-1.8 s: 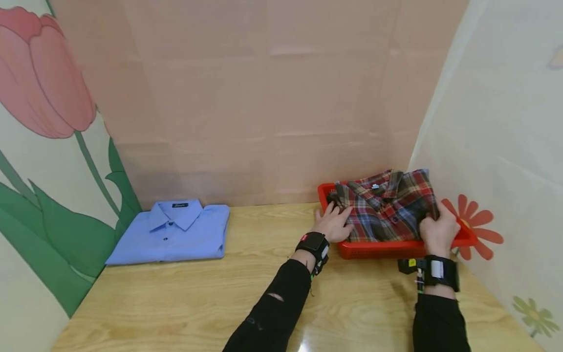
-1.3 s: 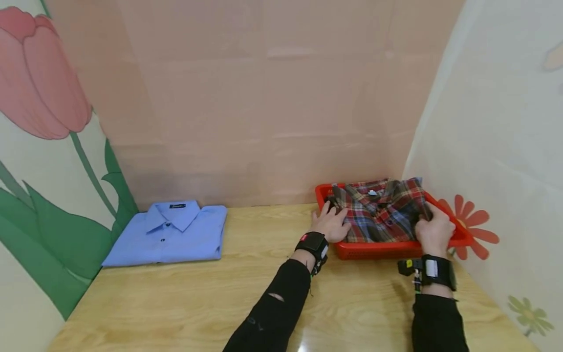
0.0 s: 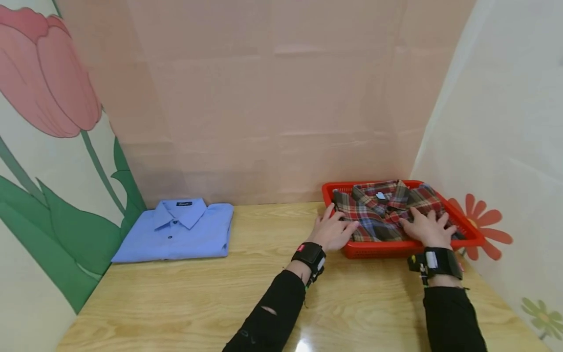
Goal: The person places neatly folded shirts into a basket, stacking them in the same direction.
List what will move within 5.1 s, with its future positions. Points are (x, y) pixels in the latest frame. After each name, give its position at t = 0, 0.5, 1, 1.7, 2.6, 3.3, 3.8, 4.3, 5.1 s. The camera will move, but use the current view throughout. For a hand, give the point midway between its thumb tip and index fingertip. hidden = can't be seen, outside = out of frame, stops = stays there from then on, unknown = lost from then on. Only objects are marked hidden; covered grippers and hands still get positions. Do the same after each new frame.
left hand: (371, 223) (371, 224) (369, 219) (362, 220) (314, 230) (288, 232) (266, 232) (242, 236) (225, 252)
right hand: (422, 213) (426, 222) (426, 205) (384, 209) (374, 213) (371, 212) (368, 210) (349, 212) (283, 245)

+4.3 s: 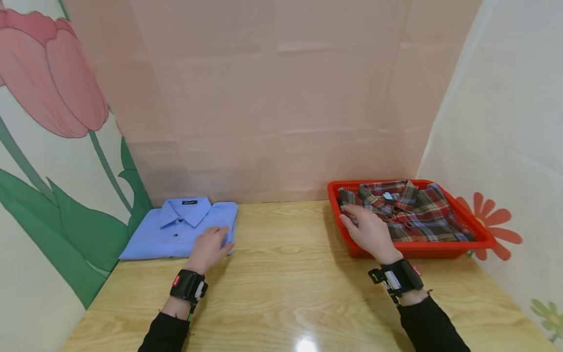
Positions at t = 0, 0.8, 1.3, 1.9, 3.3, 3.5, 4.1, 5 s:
folded light blue shirt: (183, 231) (183, 231) (185, 232) (186, 233) (185, 233) (185, 233) (188, 234) (195, 243)
left hand: (245, 236) (229, 252) (234, 253) (235, 253) (162, 245) (160, 246) (162, 248) (168, 246)
right hand: (354, 213) (286, 246) (265, 251) (256, 250) (248, 246) (246, 249) (249, 242) (250, 236)

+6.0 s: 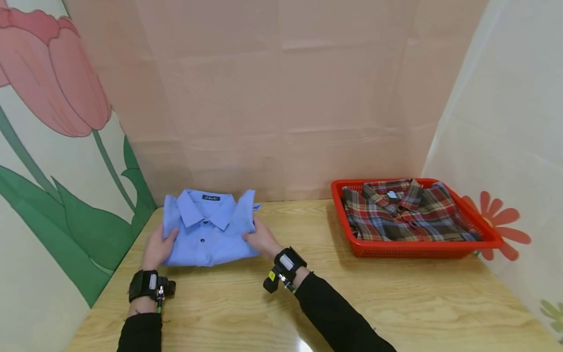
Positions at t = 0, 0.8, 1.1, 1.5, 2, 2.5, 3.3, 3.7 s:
folded light blue shirt: (208, 232) (231, 226) (240, 222) (251, 222) (263, 220) (276, 220) (307, 208) (328, 203)
left hand: (189, 224) (210, 215) (219, 212) (228, 211) (240, 209) (253, 208) (286, 199) (305, 195)
right hand: (259, 224) (279, 225) (290, 222) (301, 221) (315, 223) (330, 218) (365, 198) (382, 193)

